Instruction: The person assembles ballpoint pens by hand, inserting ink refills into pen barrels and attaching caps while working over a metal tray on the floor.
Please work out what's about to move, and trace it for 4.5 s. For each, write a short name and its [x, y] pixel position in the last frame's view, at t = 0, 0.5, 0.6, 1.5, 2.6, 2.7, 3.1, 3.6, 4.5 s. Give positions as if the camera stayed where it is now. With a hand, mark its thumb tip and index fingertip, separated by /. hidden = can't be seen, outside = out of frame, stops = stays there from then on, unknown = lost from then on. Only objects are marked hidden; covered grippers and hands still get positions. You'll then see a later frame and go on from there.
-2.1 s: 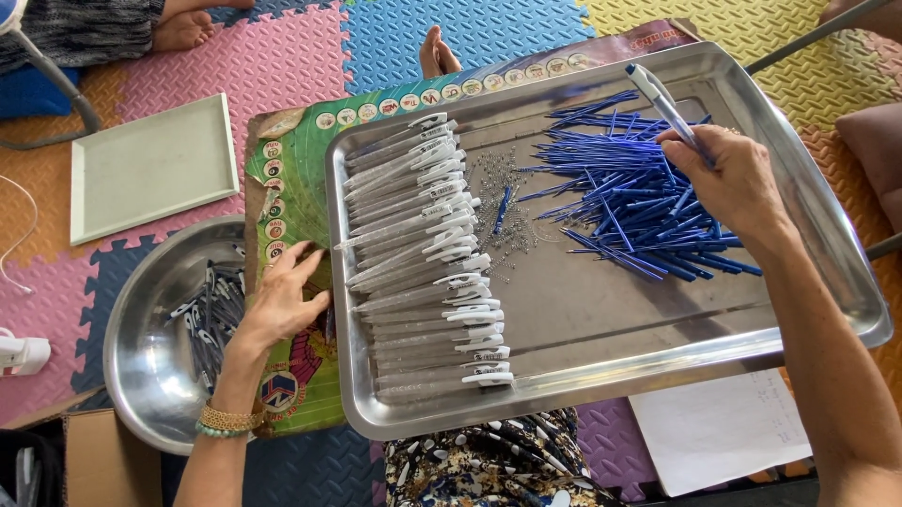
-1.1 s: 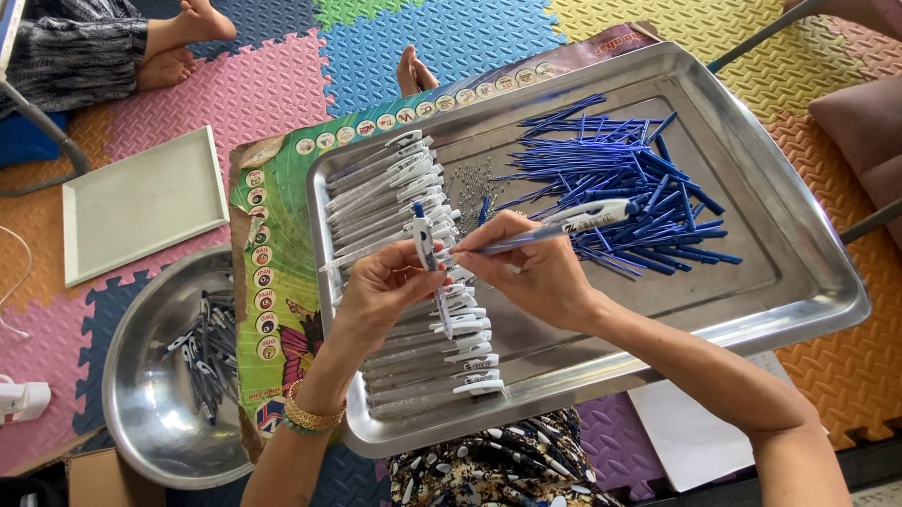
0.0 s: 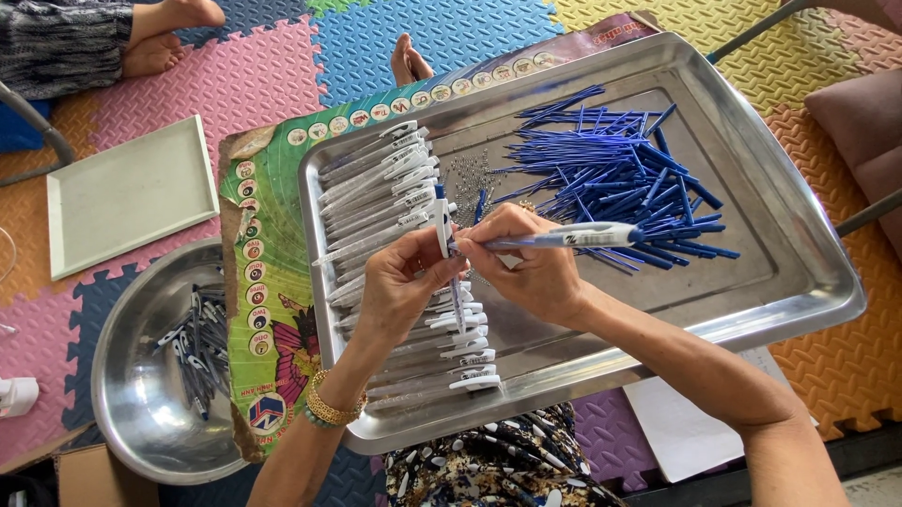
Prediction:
white and blue ballpoint pen: [550, 239] [504, 340] [541, 308] [696, 90] [729, 107] [732, 100] [756, 104] [708, 156] [697, 219]
white and blue ballpoint pen: [450, 261] [450, 263] [450, 265] [445, 266] [364, 217] hidden hidden hidden hidden
left hand: [469, 263]/[458, 227] [459, 262]/[455, 231] [463, 265]/[457, 233] [461, 266]/[466, 244] [389, 219]/[397, 202] [425, 218]/[423, 189] [544, 256]/[552, 246] [506, 202]/[504, 190] [295, 307]/[286, 269]
right hand: [466, 247]/[474, 236] [459, 274]/[458, 275] [466, 269]/[466, 268] [661, 130]/[654, 167] [694, 137]/[671, 165] [689, 136]/[665, 165] [706, 137]/[681, 161] [695, 171]/[706, 188] [705, 194]/[705, 178]

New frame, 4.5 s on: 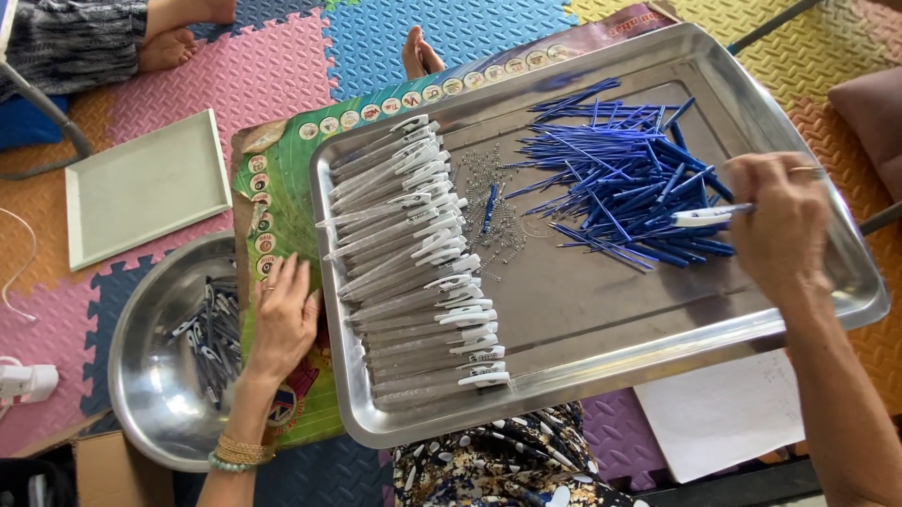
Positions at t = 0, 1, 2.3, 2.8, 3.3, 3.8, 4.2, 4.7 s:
white and blue ballpoint pen: [726, 213] [819, 165] [549, 252] [669, 201] [576, 227] [613, 187] [573, 237] [569, 247]
white and blue ballpoint pen: hidden [340, 394] [355, 308] [499, 259] [468, 296] [464, 282] stops
large rectangular metal tray: [589, 237] [603, 229] [566, 257] stops
left hand: [316, 295]/[308, 258] [341, 352]/[337, 287] [318, 319]/[294, 312] [357, 251]/[325, 218] [456, 297]/[455, 252] [472, 286]/[488, 258] stops
right hand: [735, 186]/[736, 170] [834, 162]/[833, 152] [500, 282]/[467, 261] [586, 216]/[566, 212] [527, 238]/[516, 233] [588, 194]/[548, 226] [490, 266]/[495, 254] [487, 267]/[495, 254]

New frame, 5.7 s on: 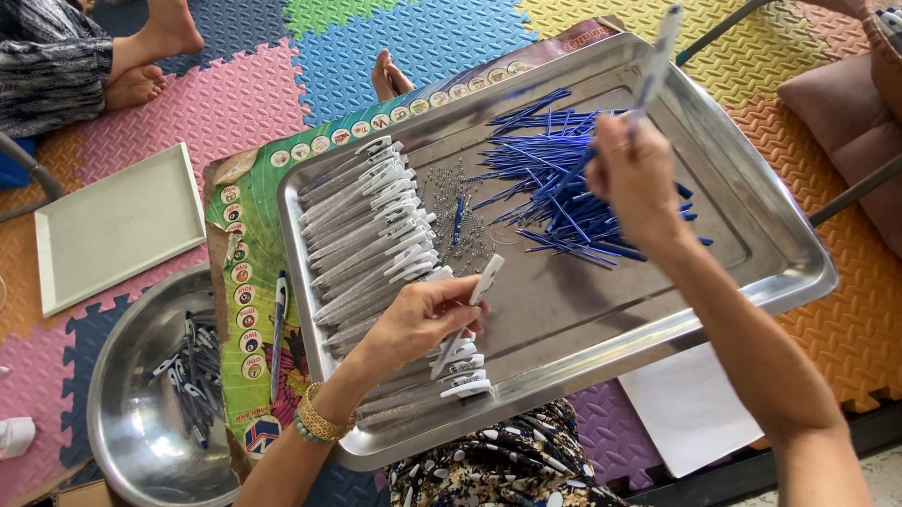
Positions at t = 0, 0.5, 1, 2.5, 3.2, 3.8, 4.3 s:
white and blue ballpoint pen: [650, 77] [570, 169] [571, 177] [594, 129] [662, 179] [539, 266] [532, 293]
white and blue ballpoint pen: [467, 315] [446, 246] [426, 228] [378, 240] hidden hidden hidden
white and blue ballpoint pen: [278, 335] [278, 335] [278, 335] [278, 335] [267, 318] [417, 301] [414, 303]
left hand: [478, 312]/[492, 276] [453, 248]/[479, 233] [411, 237]/[438, 239] [423, 236]/[427, 217] [297, 314]/[288, 291] [444, 299]/[445, 267] [448, 295]/[441, 262]
right hand: [603, 120]/[591, 158] [539, 201]/[521, 216] [539, 214]/[532, 220] [590, 137]/[586, 114] [583, 183]/[566, 220] [450, 283]/[453, 272] [446, 284]/[450, 282]

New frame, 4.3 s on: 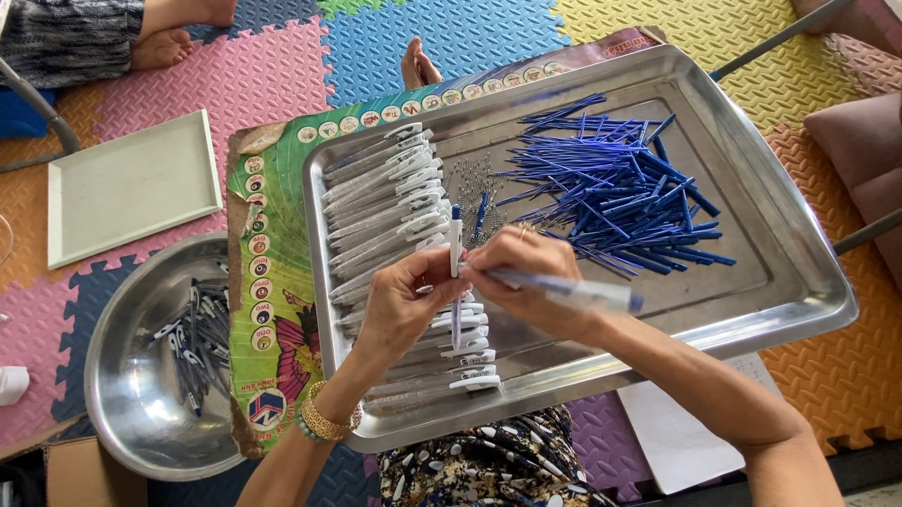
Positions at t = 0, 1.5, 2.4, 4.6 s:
white and blue ballpoint pen: [557, 287] [547, 191] [561, 213] hidden
white and blue ballpoint pen: [455, 279] [469, 276] [375, 206] hidden
left hand: [470, 281]/[465, 248] [508, 256]/[522, 247] [367, 218]/[389, 206] [296, 226]/[222, 220]
right hand: [471, 270]/[475, 268] [526, 215]/[506, 233] [572, 225]/[560, 216] [733, 193]/[728, 173]

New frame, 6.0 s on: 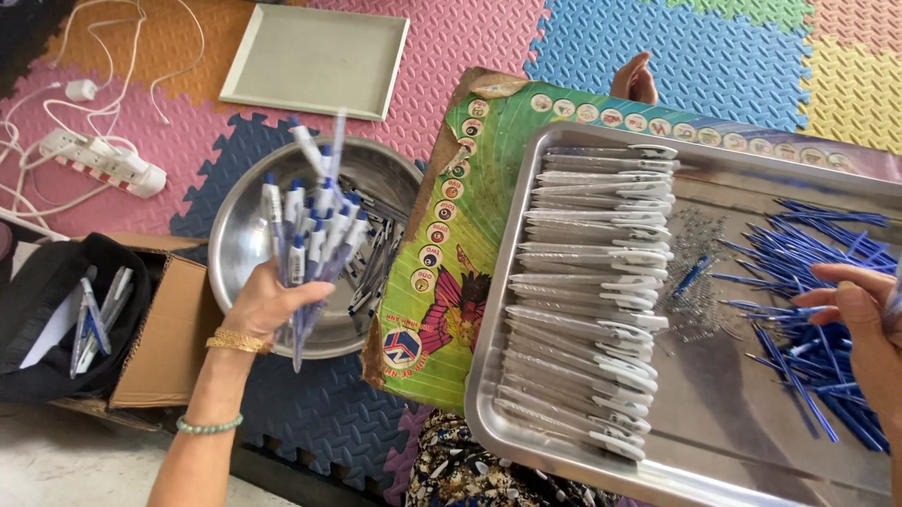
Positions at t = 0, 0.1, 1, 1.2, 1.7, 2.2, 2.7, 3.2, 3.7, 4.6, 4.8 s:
white and blue ballpoint pen: [895, 293] [882, 277] [743, 244] [807, 252] [805, 250] [778, 309] [679, 339] [635, 370] [651, 266] [708, 223] [820, 204]
bunch of ballpoint pens: [310, 242] [339, 259] [364, 319] [374, 305] stops
white and blue ballpoint pen: hidden hidden hidden hidden [349, 300] [417, 297] [536, 321] [537, 325] [559, 347] [536, 310] [498, 257]
left hand: [335, 289]/[329, 272] [366, 309]/[368, 278] [377, 303]/[356, 296] [375, 299]/[357, 302] [362, 305]/[356, 301] [422, 318]/[434, 288] [541, 336]/[553, 298] [551, 337]/[556, 298] [564, 356]/[582, 319] [544, 313]/[568, 290] [508, 258]/[530, 255]
right hand: [841, 278]/[812, 268] [824, 276]/[795, 265] [692, 277]/[652, 281] [766, 268]/[700, 302] [761, 274]/[702, 306] [659, 315]/[641, 329] [564, 324]/[573, 314] [554, 325]/[560, 325] [610, 289]/[600, 284] [672, 262]/[659, 274] [758, 235]/[737, 234]

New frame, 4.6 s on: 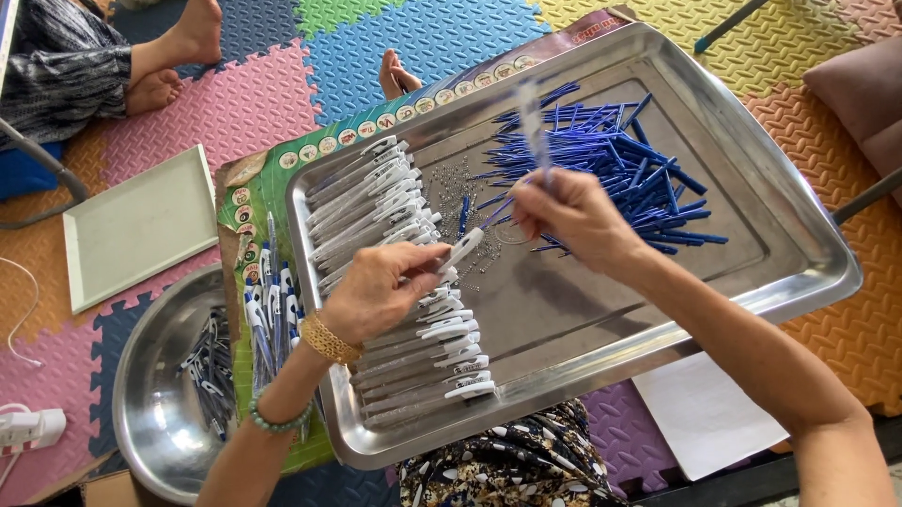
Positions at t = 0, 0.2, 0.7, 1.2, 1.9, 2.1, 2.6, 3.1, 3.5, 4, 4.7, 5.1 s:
white and blue ballpoint pen: [537, 141] [613, 89] [544, 158] [609, 52] [605, 80] [603, 82] [580, 185] [513, 222] [505, 242] [477, 156] [577, 118] [544, 99]
white and blue ballpoint pen: [430, 277] [383, 243] [371, 234] hidden hidden hidden hidden hidden hidden hidden hidden hidden
white and blue ballpoint pen: hidden hidden hidden hidden [261, 339] [264, 338] [286, 294] [420, 285] [429, 279] [436, 289] [414, 295] [410, 263]
left hand: [438, 278]/[452, 248] [393, 240]/[413, 230] [396, 219]/[398, 221] [369, 247]/[372, 224] [241, 330]/[224, 322] [273, 327]/[255, 321] [305, 313]/[294, 268] [425, 287]/[426, 248] [437, 283]/[431, 245] [447, 288]/[455, 254] [426, 288]/[438, 253] [413, 265]/[432, 238]
right hand: [523, 187]/[518, 203] [579, 136]/[565, 141] [539, 174]/[535, 186] [582, 97]/[575, 108] [589, 107]/[588, 105] [587, 117]/[577, 128] [498, 218]/[492, 219] [448, 262]/[444, 246] [444, 265]/[444, 254] [462, 198]/[451, 200] [583, 144]/[586, 125] [528, 136]/[519, 144]

